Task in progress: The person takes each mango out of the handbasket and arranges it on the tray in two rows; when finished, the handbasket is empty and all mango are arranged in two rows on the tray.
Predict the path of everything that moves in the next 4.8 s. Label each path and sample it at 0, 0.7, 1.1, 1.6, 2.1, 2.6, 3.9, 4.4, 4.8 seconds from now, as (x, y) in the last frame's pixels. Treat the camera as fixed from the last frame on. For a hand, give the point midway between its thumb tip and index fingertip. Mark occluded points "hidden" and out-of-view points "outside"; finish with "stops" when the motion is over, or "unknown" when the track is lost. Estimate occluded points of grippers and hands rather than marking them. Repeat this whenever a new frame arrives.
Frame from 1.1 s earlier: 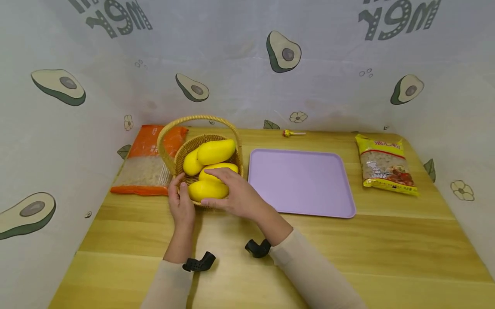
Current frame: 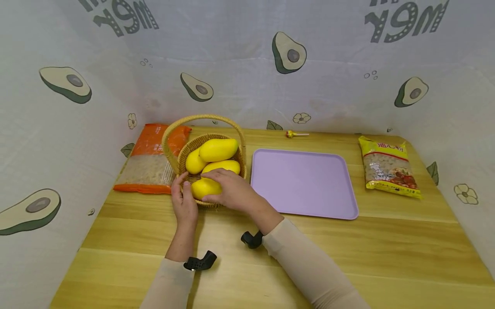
yellow mango: (210, 189) (208, 189) (208, 180) (221, 188) (262, 212) (274, 162) (266, 155) stops
right hand: (210, 189) (212, 189) (214, 178) (229, 187) (268, 206) (288, 156) (279, 151) stops

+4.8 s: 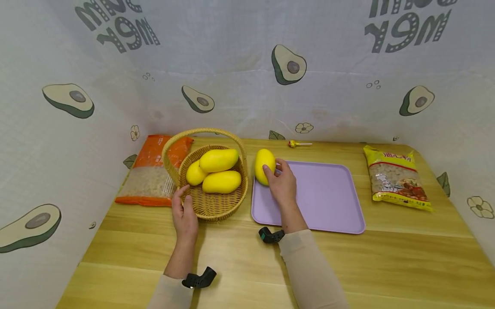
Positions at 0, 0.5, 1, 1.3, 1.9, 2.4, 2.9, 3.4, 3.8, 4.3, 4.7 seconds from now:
yellow mango: (222, 182) (222, 182) (222, 182) (222, 182) (222, 182) (222, 182) (222, 182) (219, 184) (214, 189) stops
right hand: (279, 162) (280, 163) (279, 164) (279, 164) (286, 158) (260, 195) (217, 202) (215, 189) stops

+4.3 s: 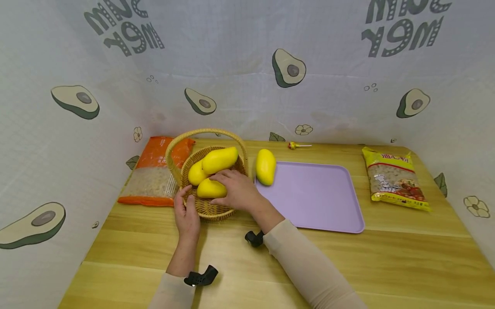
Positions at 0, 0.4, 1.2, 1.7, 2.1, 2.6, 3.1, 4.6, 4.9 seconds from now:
yellow mango: (216, 188) (214, 189) (212, 188) (212, 188) (214, 184) (214, 197) (236, 224) (318, 169) (317, 172)
right hand: (218, 191) (220, 191) (219, 190) (220, 190) (222, 185) (227, 197) (249, 216) (333, 155) (334, 159)

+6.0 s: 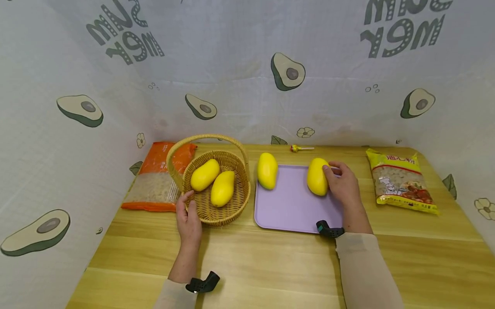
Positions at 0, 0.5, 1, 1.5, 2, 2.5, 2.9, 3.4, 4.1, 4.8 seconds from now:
right hand: (338, 164) (337, 165) (338, 165) (336, 166) (343, 162) (338, 155) (313, 168) (260, 210) (216, 192) (214, 190)

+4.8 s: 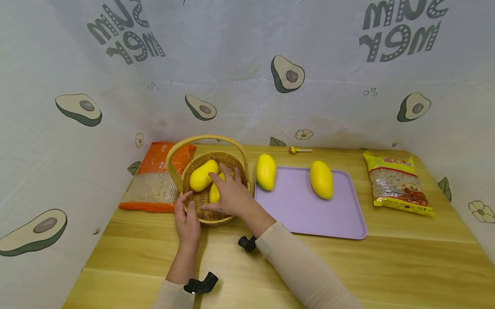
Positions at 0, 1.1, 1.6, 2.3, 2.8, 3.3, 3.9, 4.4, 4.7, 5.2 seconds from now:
yellow mango: (219, 189) (218, 189) (216, 187) (227, 203) (258, 238) (300, 208) (293, 192) (275, 202) (269, 208) (265, 209)
right hand: (213, 191) (217, 195) (216, 191) (231, 209) (265, 236) (311, 198) (306, 180) (285, 188) (280, 193) (276, 195)

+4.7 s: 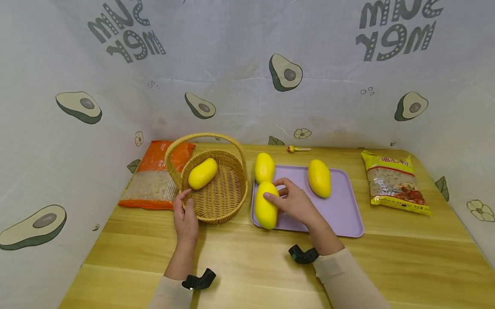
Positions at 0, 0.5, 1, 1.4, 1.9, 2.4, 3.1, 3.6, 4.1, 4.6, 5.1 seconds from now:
right hand: (278, 191) (274, 193) (273, 192) (273, 193) (274, 193) (278, 191) (224, 218) (209, 179) (202, 164) (200, 168) (200, 169)

